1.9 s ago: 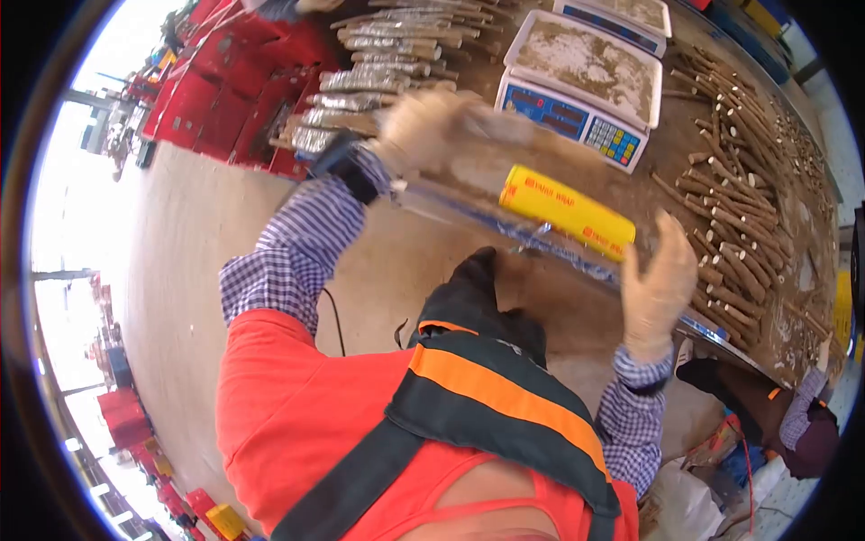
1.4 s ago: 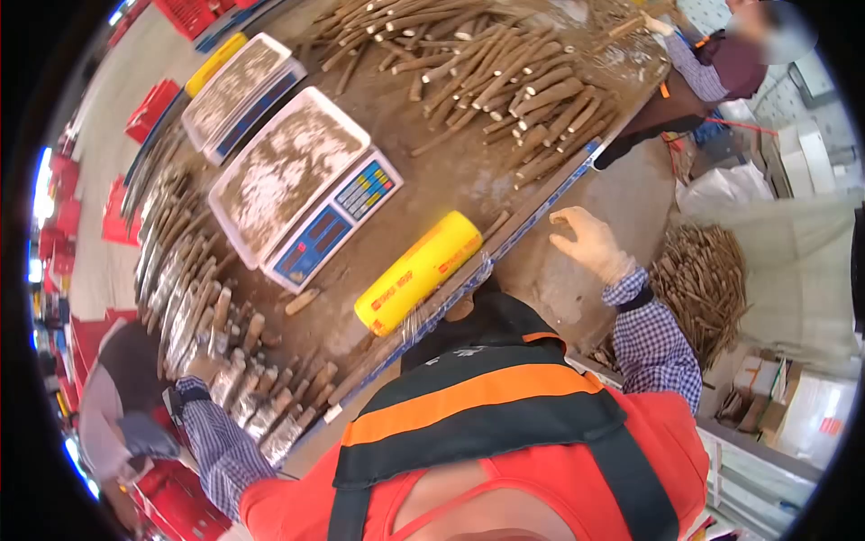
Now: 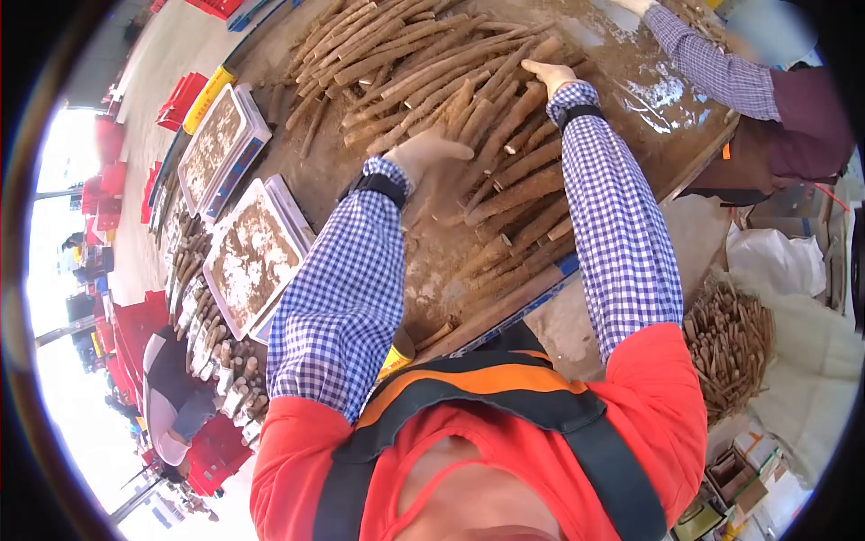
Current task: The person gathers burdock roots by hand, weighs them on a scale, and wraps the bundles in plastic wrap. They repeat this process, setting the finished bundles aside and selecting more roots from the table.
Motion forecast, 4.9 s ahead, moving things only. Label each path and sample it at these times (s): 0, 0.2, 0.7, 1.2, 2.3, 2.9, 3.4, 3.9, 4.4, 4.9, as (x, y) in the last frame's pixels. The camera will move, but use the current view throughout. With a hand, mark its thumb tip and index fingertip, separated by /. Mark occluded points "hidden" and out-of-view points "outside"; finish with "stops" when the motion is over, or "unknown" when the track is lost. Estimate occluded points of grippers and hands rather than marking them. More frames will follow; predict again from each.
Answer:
burdock root bundle: (453, 128) (410, 144) (227, 270) (244, 267) (255, 304) (260, 332) (249, 301) (250, 291) (248, 287) (260, 282)
thick burdock root: (511, 122) (490, 107) (504, 40) (264, 229) (271, 288) (267, 291) stops
short burdock root piece: hidden hidden hidden hidden hidden (321, 305) (395, 261) (387, 264) (383, 262) (387, 268)
left hand: (467, 150)/(456, 142) (429, 176)/(433, 164) (228, 276)/(231, 258) (223, 279)/(226, 273) (235, 296)/(232, 300) (236, 314)/(252, 305) (200, 287)/(207, 280) (239, 281)/(232, 279) (242, 263)/(238, 275) (247, 261)/(239, 257)
right hand: (520, 58)/(542, 69) (512, 60)/(536, 73) (525, 39)/(544, 28) (233, 214)/(246, 194) (220, 278)/(223, 260) (314, 315)/(318, 307) (384, 266)/(392, 255) (388, 278)/(392, 253) stops

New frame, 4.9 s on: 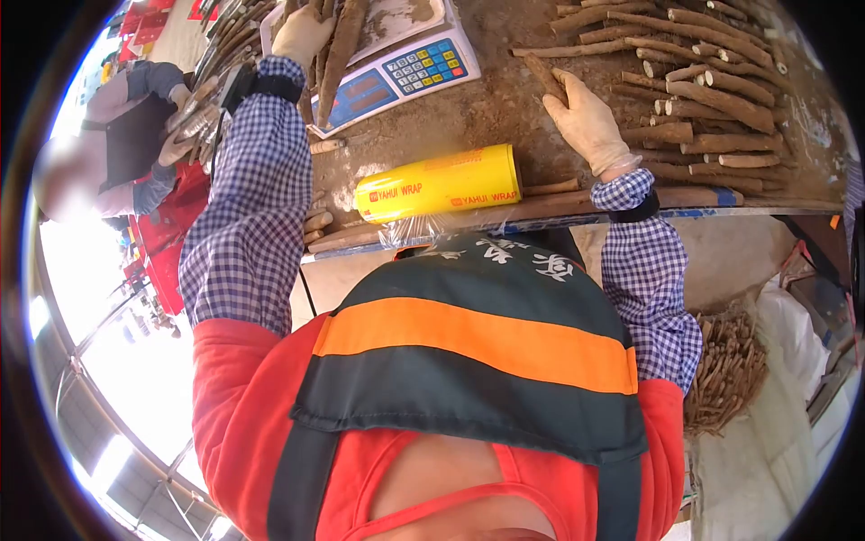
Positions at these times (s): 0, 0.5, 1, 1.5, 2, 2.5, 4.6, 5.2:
burdock root bundle: (331, 47) (283, 76) (279, 62) (288, 38) (271, 45) (247, 137) (358, 318) (419, 306)
thick burdock root: (342, 47) (342, 47) (342, 47) (326, 7) (292, 22) (257, 107) hidden hidden
short burdock root piece: (547, 81) (504, 38) (555, 43) hidden hidden hidden hidden hidden
thin curved burdock root: (314, 34) (701, 21) stops
left hand: (325, 18)/(314, 14) (488, 92)/(489, 63) (248, 48)/(251, 46) (290, 33)/(301, 34) (267, 34)/(290, 20) (268, 100)/(303, 75) (390, 307)/(372, 295) (426, 302)/(420, 280)
right hand: (547, 94)/(558, 72) (482, 56)/(489, 52) (526, 43)/(576, 14) (299, 25)/outside (284, 57)/(305, 8) (318, 148)/(298, 89) (412, 303)/(384, 277) (438, 302)/(435, 291)

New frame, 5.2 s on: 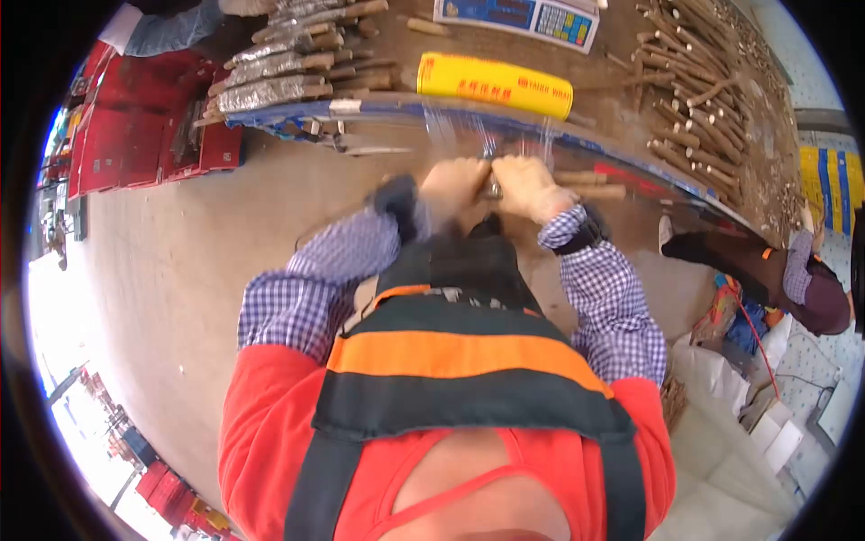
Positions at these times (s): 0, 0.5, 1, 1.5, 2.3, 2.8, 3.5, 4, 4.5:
yellow plastic wrap roll: (495, 85) (495, 85) (495, 85) (495, 85) (524, 89) (529, 90) (468, 98) stops
burdock root bundle: (493, 180) (487, 189) (500, 189) (500, 184) (507, 233) (664, 196) (654, 118) (601, 100) (565, 95)
left hand: (476, 195)/(483, 168) (474, 199)/(485, 177) (488, 205)/(492, 190) (495, 187)/(497, 165) (504, 143)/(529, 132) (548, 185)/(558, 153) (413, 90)/(413, 66) (426, 54)/(425, 65) (416, 49)/(420, 64)
right hand: (497, 194)/(495, 184) (492, 197)/(501, 173) (499, 206)/(510, 176) (506, 204)/(514, 178) (534, 261)/(534, 235) (699, 212)/(699, 190) (672, 122)/(668, 109) (616, 102)/(613, 95) (573, 106)/(569, 89)

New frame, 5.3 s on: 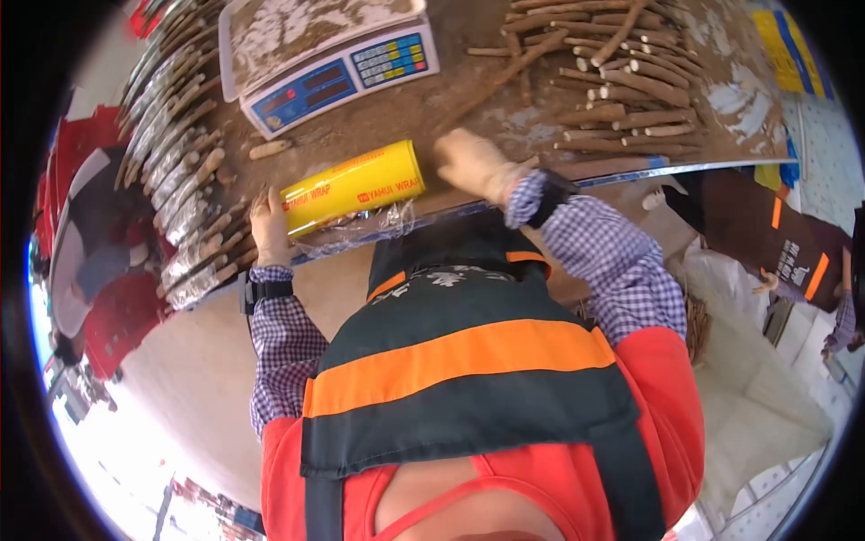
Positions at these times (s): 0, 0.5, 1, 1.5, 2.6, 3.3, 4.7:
yellow plastic wrap roll: (351, 188) (364, 200) stops
burdock root bundle: hidden hidden (631, 23) (637, 7) (642, 25) (310, 2) (309, 6)
left hand: (273, 188)/(272, 189) (434, 101)/(416, 76) (631, 30)/(607, 13) (651, 17)/(640, 15) (643, 30)/(641, 22) outside outside
right hand: (446, 165)/(448, 150) (517, 76)/(536, 70) (680, 84)/(680, 92) (687, 58)/(684, 70) (663, 11)/(654, 14) outside outside

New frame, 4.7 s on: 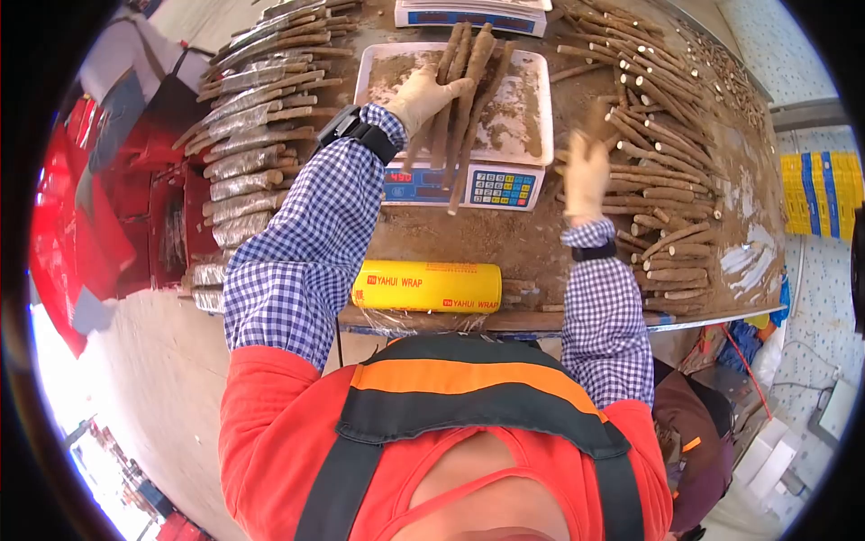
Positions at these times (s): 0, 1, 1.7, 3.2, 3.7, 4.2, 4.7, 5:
burdock root bundle: (459, 105) (540, 233) (539, 310) (518, 340) (511, 309) (468, 318) (477, 334) (504, 327)
thin burdock root: hidden hidden hidden (405, 200) (437, 198) (545, 220) stops
left hand: (472, 86)/(444, 72) (531, 261)/(515, 207) (379, 300)/(355, 304) (377, 235)/(379, 219) (431, 289)/(437, 268) (465, 305)/(483, 286) (480, 334)/(475, 293) (390, 306)/(353, 302)
right hand: (575, 136)/(569, 139) (542, 230)/(524, 203) (545, 306)/(527, 274) (512, 341)/(500, 320) (498, 317)/(490, 294) (455, 340)/(482, 285) (464, 358)/(463, 323) (492, 353)/(492, 324)

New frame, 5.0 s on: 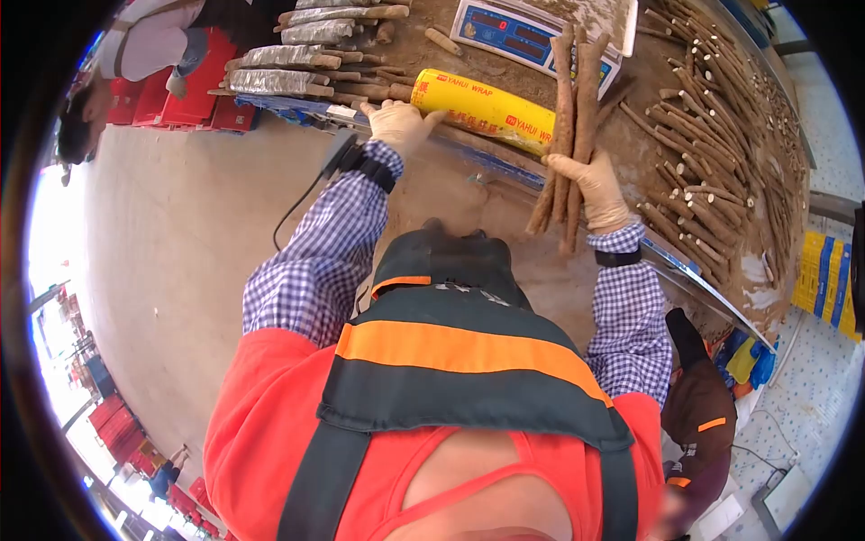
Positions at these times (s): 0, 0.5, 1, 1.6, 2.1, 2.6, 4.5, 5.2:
burdock root bundle: (570, 138) (598, 159) (566, 122) (460, 152) (481, 185) (461, 210) (450, 189) (514, 230)
left hand: (447, 111)/(405, 107) (516, 125)/(522, 116) (477, 199)/(483, 206) (469, 206)/(470, 194) (472, 201)/(480, 167) (438, 224)/(461, 187) (445, 201)/(450, 184) (513, 268)/(546, 211)
right hand: (553, 157)/(555, 141) (581, 180)/(590, 162) (556, 151)/(578, 115) (483, 171)/(478, 143) (489, 217)/(493, 197) (471, 227)/(471, 205) (460, 197)/(467, 183) (505, 250)/(511, 226)

